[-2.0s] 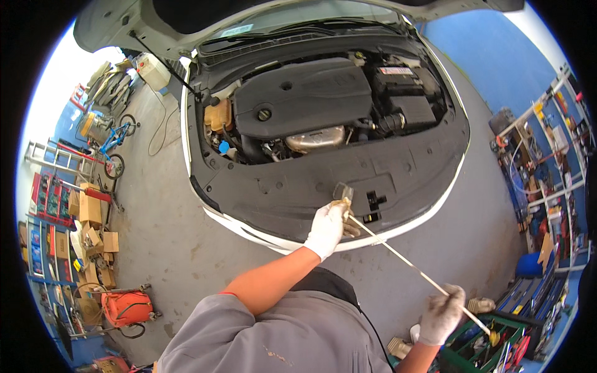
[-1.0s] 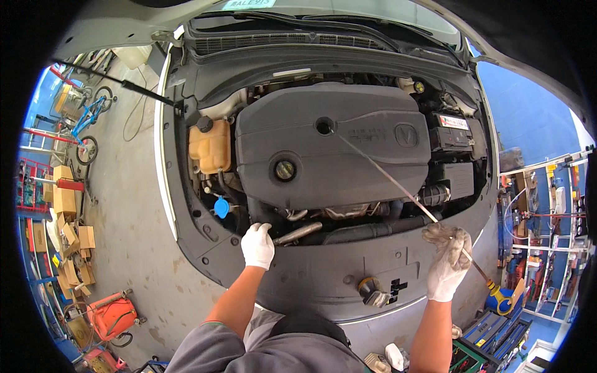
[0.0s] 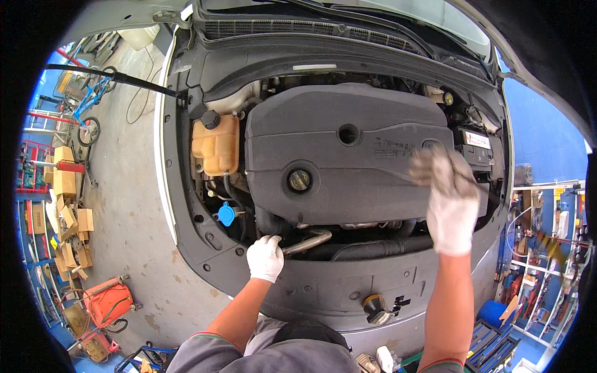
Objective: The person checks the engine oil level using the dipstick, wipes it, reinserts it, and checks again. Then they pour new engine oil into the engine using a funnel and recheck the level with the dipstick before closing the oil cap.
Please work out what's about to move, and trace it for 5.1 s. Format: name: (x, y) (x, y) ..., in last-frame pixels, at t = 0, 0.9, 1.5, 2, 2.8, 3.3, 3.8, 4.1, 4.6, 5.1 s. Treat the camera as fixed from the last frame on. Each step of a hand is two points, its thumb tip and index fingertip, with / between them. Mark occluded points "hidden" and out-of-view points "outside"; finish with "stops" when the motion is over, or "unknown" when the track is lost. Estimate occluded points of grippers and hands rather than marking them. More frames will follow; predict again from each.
oil dipstick with yellow handle: (466, 186) (349, 132) stops
black oil filler cap: (299, 180) (301, 179) (304, 180) (306, 177) (323, 169) (306, 176) (299, 185) stops
left hand: (277, 247)/(278, 238) (280, 247)/(281, 239) (283, 244)/(283, 239) (285, 243)/(285, 239) (289, 243)/(288, 239) (286, 242)/(284, 239) (272, 242)/(271, 233) (374, 287)/(372, 274) (408, 316)/(405, 309) (473, 321)/(471, 315)
right hand: (432, 161)/(428, 150) (307, 182)/(313, 180) (312, 176)/(314, 174) (319, 184)/(327, 181) (335, 172)/(343, 166) (316, 177)/(325, 169) (404, 340)/(406, 337) outside outside outside/(403, 372)

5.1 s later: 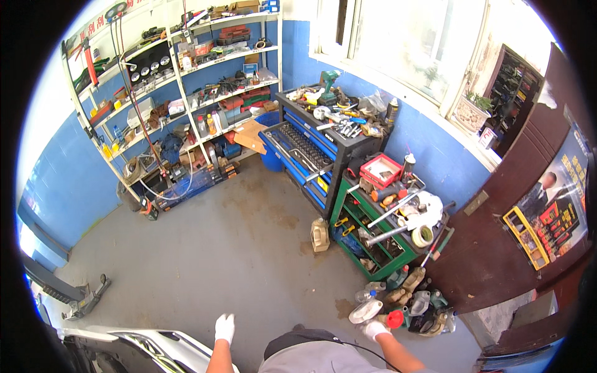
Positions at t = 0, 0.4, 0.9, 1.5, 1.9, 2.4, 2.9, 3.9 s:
yellow-handled pliers: hidden hidden hidden hidden (218, 345) outside hidden hidden
left hand: (231, 318)/(228, 317) (239, 307)/(236, 311) (241, 295)/(240, 302) (264, 325)/(264, 328) outside outside unknown
right hand: (361, 332)/(361, 329) (345, 185)/(346, 181) (362, 122)/(365, 124) (294, 134)/(291, 134) (203, 308)/(200, 313) outside unknown

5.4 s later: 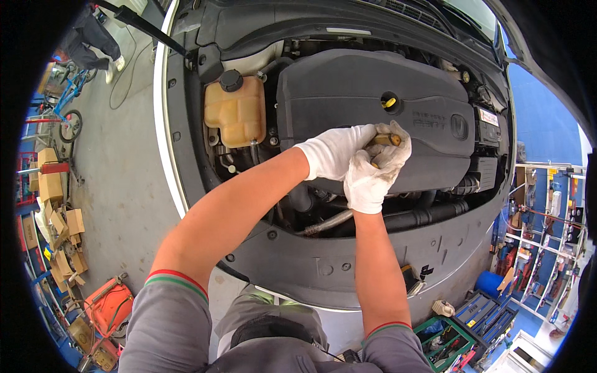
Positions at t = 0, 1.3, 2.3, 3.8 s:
black oil filler cap: hidden (344, 148) (351, 148) (342, 270)
yellow-handled pliers: (381, 142) hidden (442, 251) (442, 251)
left hand: (366, 168)/(380, 139) (332, 148)/(328, 138) (340, 148)/(327, 142) (314, 262)/(317, 252)
right hand: (362, 154)/(392, 125) (435, 247)/(438, 239) (434, 277)/(446, 269) (397, 318)/(406, 312)

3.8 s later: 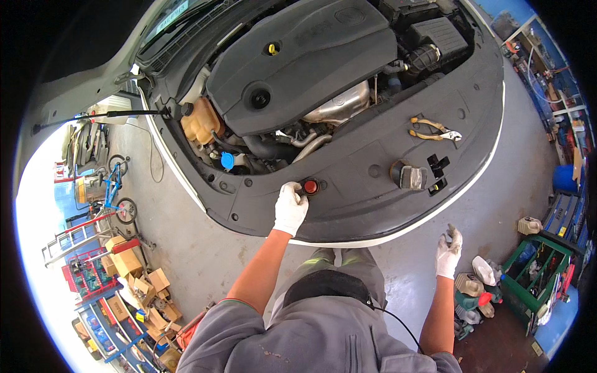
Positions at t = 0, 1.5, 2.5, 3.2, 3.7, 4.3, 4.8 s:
red plastic funnel: hidden hidden (479, 295) (471, 292) (470, 303) (391, 345) (264, 229)
gold engine oil jug: hidden hidden (476, 289) (466, 293) (472, 303) (406, 322) (363, 193)
left hand: (303, 197)/(298, 186) (399, 256)/(397, 246) (419, 261)/(416, 258) (435, 301)/(429, 299) (475, 316)/(473, 302) (363, 360)/(352, 344) (236, 185)/(261, 183)
right hand: (443, 238)/(451, 227) (405, 326)/(405, 323) (464, 295)/(461, 295) (453, 298)/(454, 296) (463, 308)/(470, 294) (422, 319)/(435, 297) (380, 202)/(394, 177)

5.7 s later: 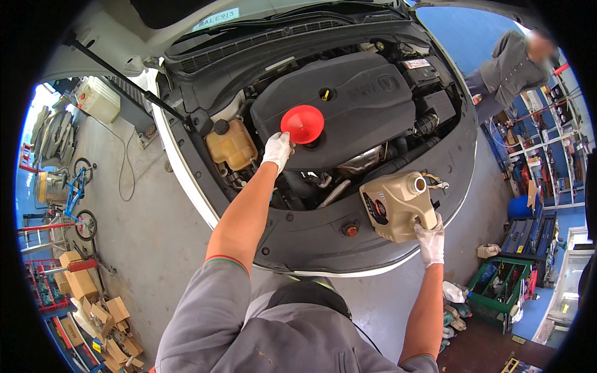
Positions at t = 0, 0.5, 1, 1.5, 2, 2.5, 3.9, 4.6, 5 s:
red plastic funnel: (302, 125) (311, 125) (318, 127) stops
gold engine oil jug: (397, 207) (397, 203) (400, 169) (370, 156) (368, 160) (369, 158) (373, 151) (379, 151) (388, 149)
left hand: (287, 132)/(292, 138) (295, 126)/(298, 136) (303, 123)/(302, 134) (303, 122)/(301, 127) (302, 125)/(302, 130) (302, 125)/(304, 130) stops
right hand: (415, 223)/(424, 213) (412, 223)/(421, 210) (419, 175)/(428, 163) (373, 142)/(385, 125) (353, 135)/(364, 121) (346, 128)/(357, 116) (338, 121)/(350, 110) (345, 122)/(354, 108) (367, 124)/(365, 106)

